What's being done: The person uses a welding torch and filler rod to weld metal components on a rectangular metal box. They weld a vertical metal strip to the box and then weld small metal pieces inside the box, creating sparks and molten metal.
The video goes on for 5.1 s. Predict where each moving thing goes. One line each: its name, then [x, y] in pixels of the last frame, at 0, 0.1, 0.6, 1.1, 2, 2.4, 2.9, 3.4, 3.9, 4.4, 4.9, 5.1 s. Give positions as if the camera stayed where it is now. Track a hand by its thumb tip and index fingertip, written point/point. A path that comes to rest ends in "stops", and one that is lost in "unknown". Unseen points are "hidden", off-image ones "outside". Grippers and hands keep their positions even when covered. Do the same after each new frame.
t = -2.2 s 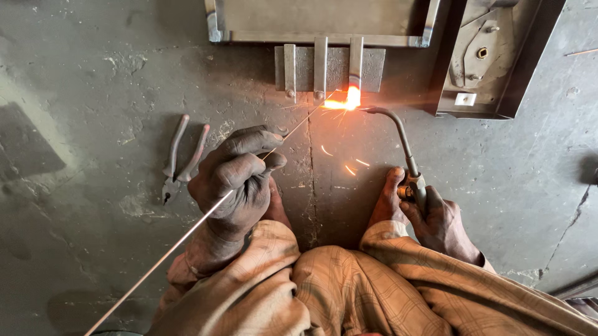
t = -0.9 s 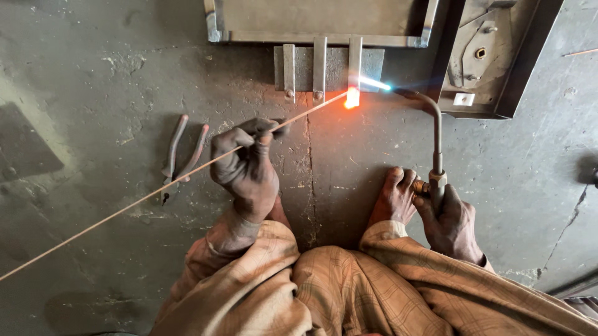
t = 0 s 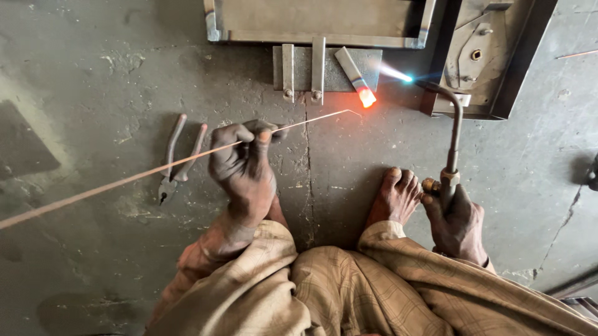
gas welding torch: [453, 154] [457, 155] [460, 154] [452, 157] [424, 153] [425, 154] [424, 155] [446, 151] [430, 155] [383, 154] [375, 153] [375, 152]
long thin filler rod: [179, 162] [180, 156] [181, 143] [188, 119] [183, 171] [186, 170] [183, 175] [187, 199] [178, 183] [186, 200] [198, 193] [192, 194]
small flat metal strip: [355, 77] [356, 79] [351, 71] [356, 64] [352, 61] [352, 61] [352, 61] [352, 61] hidden hidden hidden hidden
left hand: [264, 134]/[255, 134] [272, 124]/[265, 126] [263, 113]/[254, 115] [265, 99]/[255, 104] [277, 122]/[255, 129] [279, 121]/[257, 128] [284, 122]/[262, 129] [287, 133]/[270, 140] [257, 122]/[247, 128] [259, 144]/[236, 154] [254, 150]/[224, 159] [252, 151]/[223, 158]
right hand: [427, 197]/[436, 187] [430, 196]/[439, 186] [432, 194]/[440, 185] [426, 195]/[434, 186] [410, 194]/[424, 196] [410, 193]/[424, 196] [409, 192]/[424, 197] [420, 188]/[431, 185] [410, 191]/[417, 184] [384, 194]/[390, 176] [379, 193]/[386, 179] [378, 192]/[387, 181]

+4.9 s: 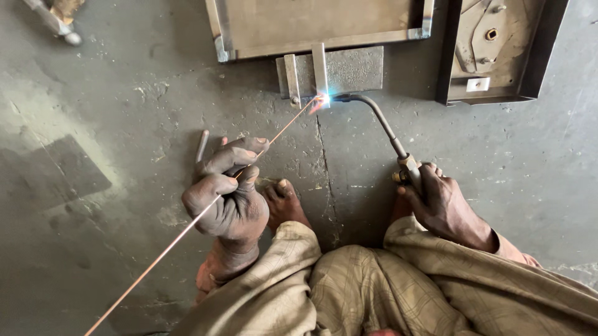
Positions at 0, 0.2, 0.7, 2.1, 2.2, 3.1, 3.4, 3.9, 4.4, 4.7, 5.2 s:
long thin filler rod: [203, 214] [198, 215] [206, 213] [232, 209] [232, 209] [230, 209] [233, 210] [233, 212] stops
left hand: [252, 169]/[226, 180] [250, 171]/[225, 179] [259, 168]/[234, 175] [283, 160]/[256, 175] [284, 161]/[256, 175] [286, 157]/[258, 176] [290, 154]/[263, 175] [292, 157]/[265, 177] [293, 156]/[265, 174] stops

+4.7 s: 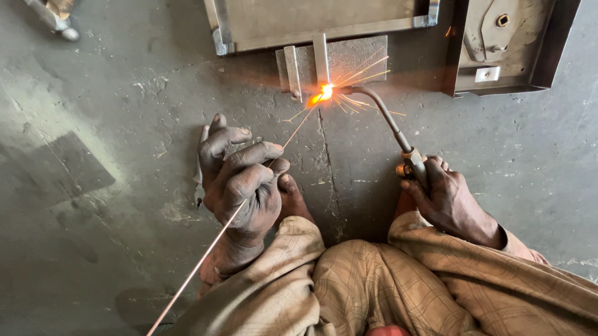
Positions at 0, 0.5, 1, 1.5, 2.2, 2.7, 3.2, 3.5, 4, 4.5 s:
gas welding torch: [404, 142] [404, 142] [404, 141] [403, 141] [405, 141] [407, 139] [413, 139] stops
long thin filler rod: [235, 214] [235, 215] [237, 216] [238, 217] [237, 217] [200, 221] [189, 228] stops
left hand: [294, 155]/[265, 173] [295, 157]/[266, 172] [295, 154]/[268, 172] [299, 156]/[271, 169] [296, 162]/[268, 170] [260, 157]/[235, 172] [265, 154]/[243, 166] [269, 149]/[245, 165] [275, 150]/[248, 161] [278, 149]/[248, 160]
right hand: [407, 186]/[416, 170] [408, 186]/[420, 171] [408, 185]/[420, 169] [407, 185]/[418, 170] [408, 186]/[417, 168] [410, 184]/[418, 167] [414, 186]/[424, 166] [415, 182]/[431, 173] stops

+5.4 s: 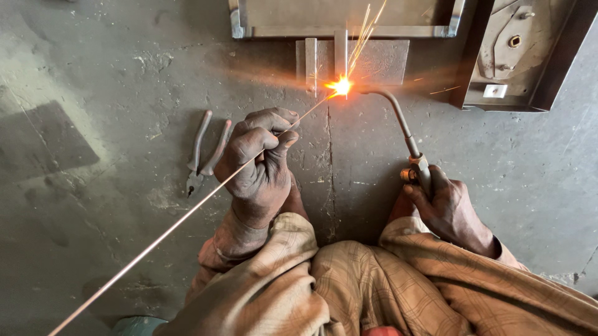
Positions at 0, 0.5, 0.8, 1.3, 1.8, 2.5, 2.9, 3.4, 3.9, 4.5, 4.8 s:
gas welding torch: [412, 146] [413, 143] [412, 144] [411, 142] [414, 142] [414, 142] [415, 141] [422, 144] [427, 141] stops
long thin filler rod: [194, 209] [195, 207] [200, 210] [191, 211] [187, 211] [173, 214] [174, 211] [201, 205] stops
left hand: [298, 135]/[272, 139] [296, 132]/[271, 140] [296, 133]/[271, 141] [296, 131]/[271, 137] [297, 129]/[270, 138] [296, 124]/[270, 135] [294, 125]/[269, 133] [270, 140]/[247, 151] stops
right hand: [409, 189]/[423, 183] [410, 187]/[421, 178] [410, 188]/[420, 176] [409, 186]/[420, 178] [411, 185]/[423, 175] [412, 185]/[425, 177] [412, 184]/[423, 175] [417, 186]/[428, 171] [418, 181]/[428, 173] [417, 181]/[426, 171] [420, 181]/[431, 173]

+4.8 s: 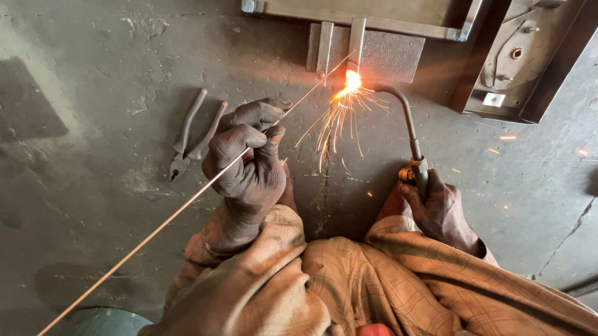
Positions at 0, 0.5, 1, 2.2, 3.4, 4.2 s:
long thin filler rod: [199, 192] [165, 203] [167, 228] [167, 234] [170, 226] [172, 224]
left hand: [285, 129]/[259, 134] [261, 133]/[240, 146] [288, 138]/[269, 150] [293, 140]/[270, 151] [287, 136]/[268, 146] [284, 138]/[262, 149]

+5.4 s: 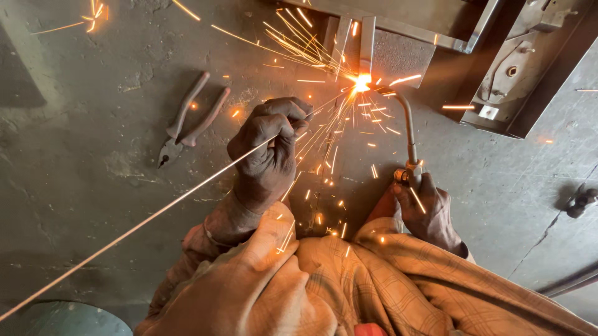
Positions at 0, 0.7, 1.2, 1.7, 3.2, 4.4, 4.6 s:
gas welding torch: [412, 152] [416, 151] [415, 150] [415, 151] [424, 161] [419, 153] [418, 153]
long thin filler rod: [178, 200] [177, 194] [175, 194] [172, 192] [180, 177] [191, 169] [190, 170]
left hand: [300, 119]/[289, 124] [301, 115]/[286, 119] [301, 115]/[286, 121] [301, 116]/[287, 118] [297, 112]/[281, 117] [295, 111]/[272, 116] [294, 113]/[273, 117]
right hand: [395, 187]/[405, 177] [398, 185]/[410, 179] [401, 184]/[417, 185] [399, 185]/[417, 187] [408, 198]/[414, 189] [403, 188]/[412, 180] [400, 189]/[411, 182]

